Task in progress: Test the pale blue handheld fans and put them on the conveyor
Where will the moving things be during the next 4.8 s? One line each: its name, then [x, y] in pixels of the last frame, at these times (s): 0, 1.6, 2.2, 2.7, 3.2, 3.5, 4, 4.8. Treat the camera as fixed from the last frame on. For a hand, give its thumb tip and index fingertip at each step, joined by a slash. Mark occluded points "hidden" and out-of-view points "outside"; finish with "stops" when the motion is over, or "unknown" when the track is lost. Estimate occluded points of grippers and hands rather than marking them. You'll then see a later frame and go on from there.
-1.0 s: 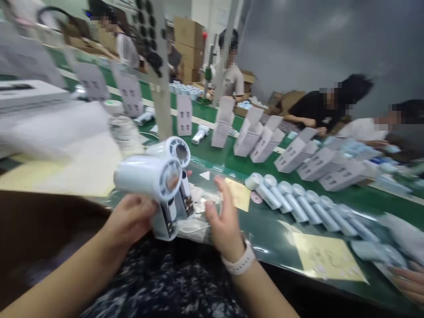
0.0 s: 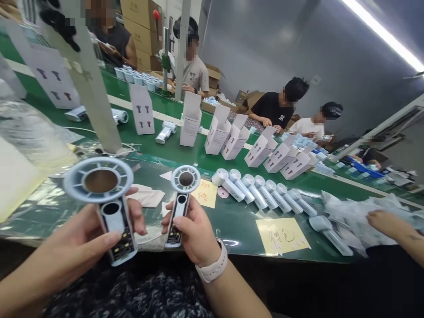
pale blue handheld fan: hidden [128, 217] [145, 191] [154, 220] [131, 231] [139, 226] [154, 228] [122, 259]
pale blue handheld fan: [181, 201] [180, 215] [194, 210] [188, 216] [179, 229] [184, 227] [193, 220] [184, 250]
right hand: [171, 219]/[176, 204] [175, 225]/[172, 224] [175, 221]/[187, 207] [192, 214]/[186, 210] [188, 216]/[175, 223] [192, 214]/[180, 216] [200, 207]/[196, 194] [185, 269]/[194, 228]

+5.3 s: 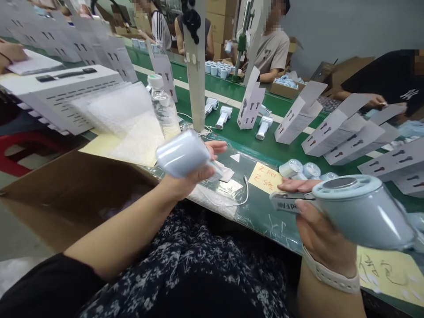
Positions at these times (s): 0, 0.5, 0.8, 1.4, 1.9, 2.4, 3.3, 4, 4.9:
pale blue handheld fan: [187, 157] [170, 154] [142, 129] [217, 175] [237, 188] [354, 212] hidden outside outside
pale blue handheld fan: [344, 208] [343, 219] [379, 229] [270, 199] [256, 203] [362, 216] hidden outside outside
pale blue handheld fan: [264, 127] [264, 127] [264, 127] [264, 127] [264, 127] [264, 127] [284, 129] [325, 137] [344, 177]
pale blue handheld fan: [223, 117] [223, 117] [223, 117] [223, 117] [223, 117] [223, 117] [223, 117] [248, 116] [270, 147]
left hand: [222, 172]/[217, 161] [196, 160]/[195, 160] [189, 153]/[186, 136] [205, 150]/[227, 166] [221, 163]/[247, 175] [252, 191]/[255, 171] [223, 180]/[227, 178] [252, 134]/[250, 130] [263, 145]/[260, 139]
right hand: [302, 202]/[307, 193] [308, 212]/[297, 202] [382, 230]/[369, 209] [266, 187]/[259, 188] [245, 188]/[248, 177] [336, 228]/[366, 201] [272, 145]/[275, 141] [320, 170]/[310, 166] [330, 216]/[320, 204]

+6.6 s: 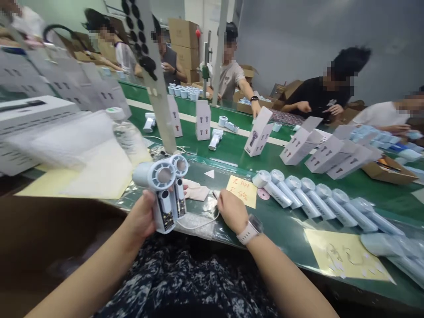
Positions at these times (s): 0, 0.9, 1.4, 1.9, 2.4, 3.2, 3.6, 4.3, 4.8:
pale blue handheld fan: [179, 181] [170, 175] [168, 181] [170, 182] [160, 175] [80, 246] [96, 238] [158, 217] [165, 218]
pale blue handheld fan: [160, 190] [151, 188] [151, 195] [147, 199] [139, 187] [56, 274] [73, 258] [132, 230] [139, 232]
pale blue handheld fan: [216, 138] [216, 138] [216, 138] [216, 138] [216, 138] [232, 146] [221, 166] [199, 172] [165, 180]
white charging cable: [197, 227] [160, 255] [168, 261] [168, 257] [175, 253] [171, 237] stops
left hand: [144, 192]/[172, 189] [111, 188]/[166, 193] [107, 191]/[164, 197] [99, 203]/[165, 203] [97, 181]/[154, 189] [17, 291]/[89, 261] [6, 265]/[97, 254] [83, 218]/[150, 230] [94, 218]/[155, 234]
right hand: [219, 199]/[218, 201] [180, 222]/[180, 240] [177, 237]/[173, 255] [191, 222]/[189, 244] [189, 233]/[193, 250] [225, 159]/[229, 156] [224, 184]/[228, 174] [210, 219]/[205, 215] [210, 219]/[202, 207]

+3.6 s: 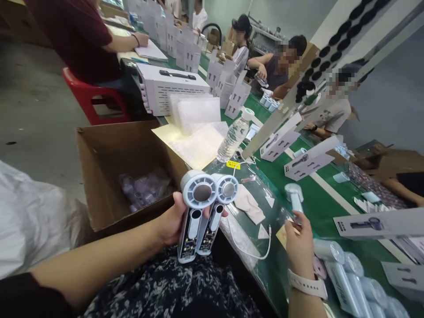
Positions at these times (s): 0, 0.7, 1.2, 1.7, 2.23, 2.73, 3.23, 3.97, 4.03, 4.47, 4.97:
pale blue handheld fan: [217, 210] [292, 244] [288, 245] [285, 258] [279, 253] [226, 194] [200, 191] [207, 196] [209, 198] [210, 201] [208, 202]
pale blue handheld fan: [195, 210] [262, 234] [259, 236] [257, 244] [253, 237] [208, 192] [184, 191] [193, 198] [194, 199] [196, 201] [195, 203]
pale blue handheld fan: [295, 201] [291, 201] [286, 201] [286, 201] [286, 201] [255, 199] [273, 206] stops
left hand: [177, 192]/[208, 221] [249, 204]/[272, 246] [249, 207]/[264, 247] [246, 211]/[264, 260] [247, 204]/[261, 249] [198, 177]/[217, 198] [173, 178]/[194, 194] [191, 185]/[201, 201] [193, 185]/[203, 201] [197, 188]/[203, 203] [195, 188]/[205, 202]
right hand: [287, 219]/[292, 211] [259, 244]/[256, 235] [274, 252]/[275, 236] [272, 274]/[282, 253] [272, 274]/[277, 254] [256, 205]/[251, 195] [251, 177]/[255, 178] [246, 176]/[249, 175] [246, 176]/[249, 174] [251, 179]/[254, 178] [246, 175]/[251, 174]

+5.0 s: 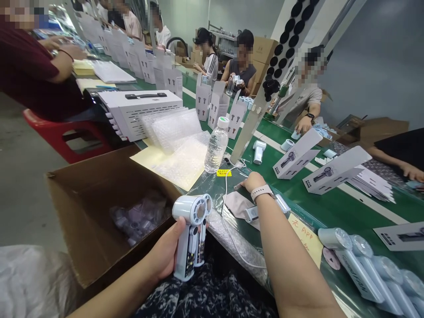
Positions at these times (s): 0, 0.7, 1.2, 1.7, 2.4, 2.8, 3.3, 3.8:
pale blue handheld fan: [203, 226] [195, 231] [192, 229] [193, 230] [216, 231] [215, 238] [221, 240] [223, 254]
pale blue handheld fan: [188, 231] [180, 236] [178, 234] [175, 236] [188, 238] [185, 247] [193, 250] [189, 260]
thin metal blade: [239, 185] hidden hidden hidden [232, 225] [230, 234] [235, 238] [234, 256]
left hand: [185, 216]/[200, 225] [179, 220]/[193, 228] [181, 218]/[191, 228] [164, 223]/[188, 235] [163, 214]/[206, 240] [157, 225]/[206, 250] [164, 244]/[213, 260] [164, 234]/[204, 270]
right hand: [240, 181]/[245, 178] [233, 185]/[236, 182] [227, 184]/[231, 181] [233, 179]/[236, 178] [237, 232]/[235, 243] [238, 239]/[236, 251] [242, 242]/[239, 252] [240, 255]/[239, 270]

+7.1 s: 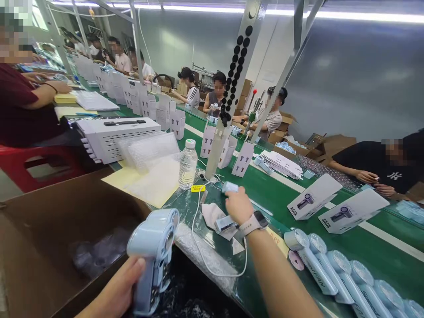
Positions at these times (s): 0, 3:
pale blue handheld fan: [230, 189] [201, 213]
right hand: [225, 201]/[226, 197] [296, 177]/[300, 177]

